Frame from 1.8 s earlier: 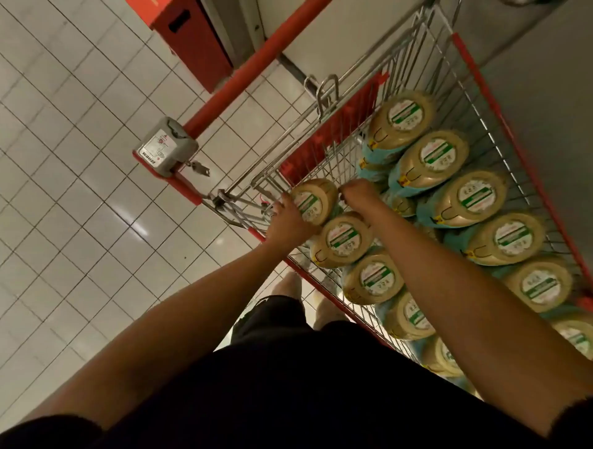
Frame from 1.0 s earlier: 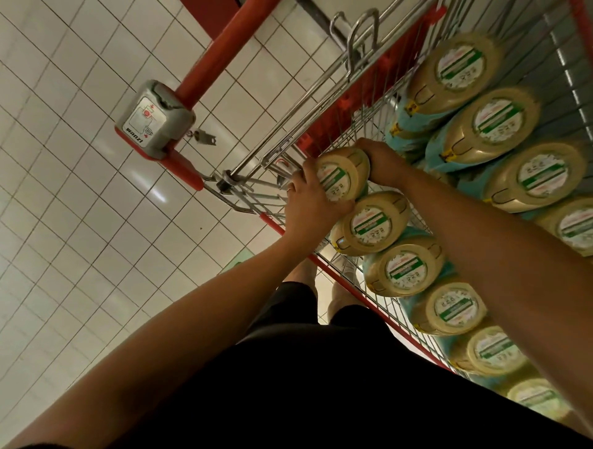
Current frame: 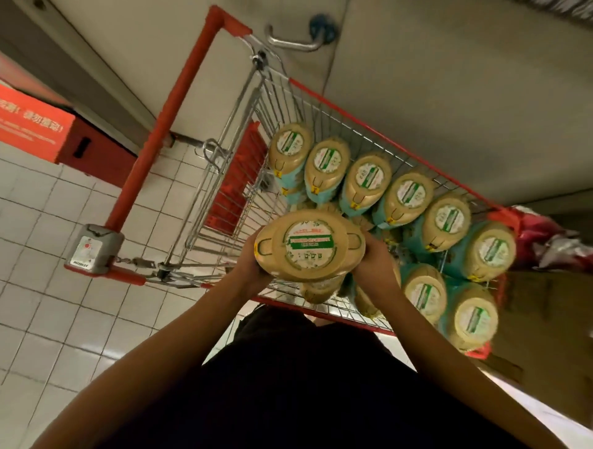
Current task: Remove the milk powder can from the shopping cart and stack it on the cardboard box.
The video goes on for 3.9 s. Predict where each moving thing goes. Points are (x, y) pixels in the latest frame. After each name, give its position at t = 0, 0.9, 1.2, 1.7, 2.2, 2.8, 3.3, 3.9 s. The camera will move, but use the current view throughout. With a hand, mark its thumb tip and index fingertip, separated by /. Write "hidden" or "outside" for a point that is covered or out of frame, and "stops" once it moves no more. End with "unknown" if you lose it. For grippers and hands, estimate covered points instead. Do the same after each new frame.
teal can with gold lid: (309, 245) (491, 392) outside outside outside outside outside outside
left hand: (274, 231)/(290, 230) (449, 329)/(455, 337) (536, 443)/outside outside outside outside outside outside
right hand: (336, 247)/(334, 236) (515, 410)/(539, 409) outside outside outside outside outside outside

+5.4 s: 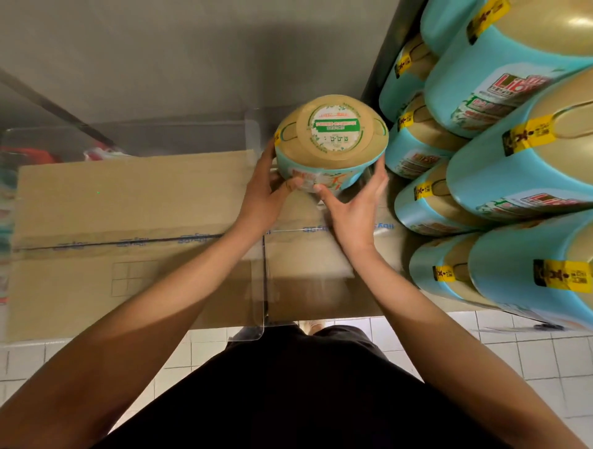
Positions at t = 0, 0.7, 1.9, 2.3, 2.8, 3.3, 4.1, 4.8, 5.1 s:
teal can with gold lid: (331, 144) (339, 104) stops
left hand: (302, 179)/(280, 139) (310, 146)/(285, 108) (249, 244)/(256, 245) (213, 352)/(225, 351) outside outside outside outside outside
right hand: (316, 185)/(377, 155) (325, 146)/(382, 119) (324, 270)/(331, 251) (337, 363)/(333, 350) outside outside outside outside outside

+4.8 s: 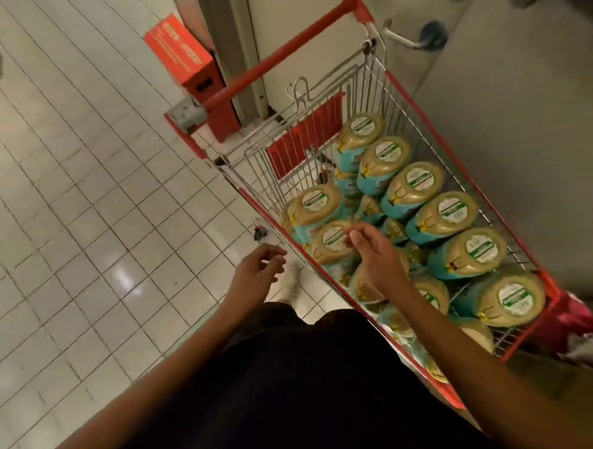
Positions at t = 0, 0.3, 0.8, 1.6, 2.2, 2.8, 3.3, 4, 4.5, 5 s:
teal can with gold lid: (313, 209) (313, 209) (316, 208) (314, 191) (338, 184) (460, 393) outside outside outside outside
left hand: (277, 259)/(286, 256) (300, 190)/(303, 196) (297, 199)/(307, 210) (298, 181)/(306, 196) (320, 162)/(338, 178) (450, 321)/(446, 349) outside outside outside outside
right hand: (351, 232)/(342, 236) (354, 200)/(351, 199) (344, 203)/(337, 191) (336, 186)/(333, 183) (354, 189)/(364, 169) (501, 439)/(522, 427) outside outside outside outside

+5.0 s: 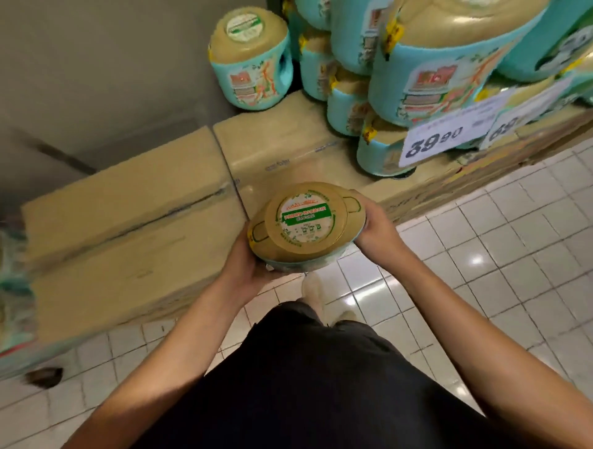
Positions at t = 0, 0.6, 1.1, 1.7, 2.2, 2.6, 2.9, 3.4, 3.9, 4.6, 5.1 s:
teal can with gold lid: (307, 226) (290, 191) (292, 169) (280, 110) (280, 100) (280, 98) (275, 95) (275, 95) (275, 95) hidden hidden
left hand: (261, 218)/(285, 220) (235, 192)/(256, 186) (272, 199)/(248, 174) (271, 135)/(240, 117) (267, 134)/(235, 112) (263, 141)/(234, 123) (251, 181)/(251, 175) (260, 315)/(263, 309) outside outside outside
right hand: (334, 225)/(329, 206) (316, 181)/(309, 160) (326, 160)/(314, 149) (310, 105)/(312, 92) (306, 94)/(308, 86) (310, 106)/(312, 100) (319, 147)/(307, 142) (351, 267)/(334, 271) (288, 441)/outside outside outside

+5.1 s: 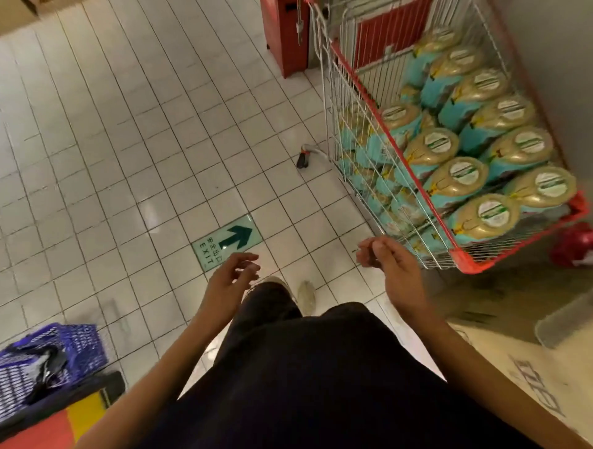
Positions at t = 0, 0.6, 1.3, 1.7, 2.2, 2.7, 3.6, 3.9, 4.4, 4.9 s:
teal can with gold lid: (393, 129) (393, 129) (393, 129) (394, 127) (394, 125) (430, 65) (455, 125) (435, 219) (454, 394) outside
left hand: (251, 266)/(257, 259) (306, 102)/(315, 101) (387, 89)/(387, 94) (383, 116)/(380, 121) (397, 115)/(393, 130) (419, 55)/(431, 66) (457, 113)/(451, 131) (450, 200)/(440, 219) (469, 348)/(447, 363) outside
right hand: (375, 244)/(360, 249) (403, 116)/(390, 116) (438, 101)/(435, 98) (420, 127)/(413, 121) (416, 128)/(413, 121) (436, 90)/(444, 82) (443, 142)/(462, 142) (414, 235)/(432, 236) (433, 409)/(454, 426) outside

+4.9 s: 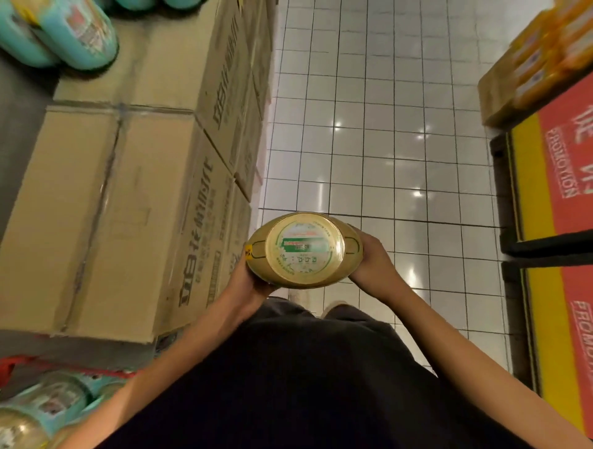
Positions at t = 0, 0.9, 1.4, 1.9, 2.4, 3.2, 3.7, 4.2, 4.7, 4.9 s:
teal can with gold lid: (304, 250) (242, 28) outside outside outside outside hidden hidden hidden hidden
left hand: (263, 242)/(285, 246) (230, 103)/(231, 106) (138, 76)/(149, 65) (109, 61)/(120, 53) (100, 50)/(112, 42) (234, 209)/(224, 203) (319, 409)/(303, 401) outside outside outside
right hand: (327, 253)/(322, 234) (258, 36)/(242, 24) (176, 19)/(165, 12) (141, 6)/(135, 7) (149, 20)/(139, 22) (194, 131)/(188, 140) (215, 288)/(216, 301) outside outside outside

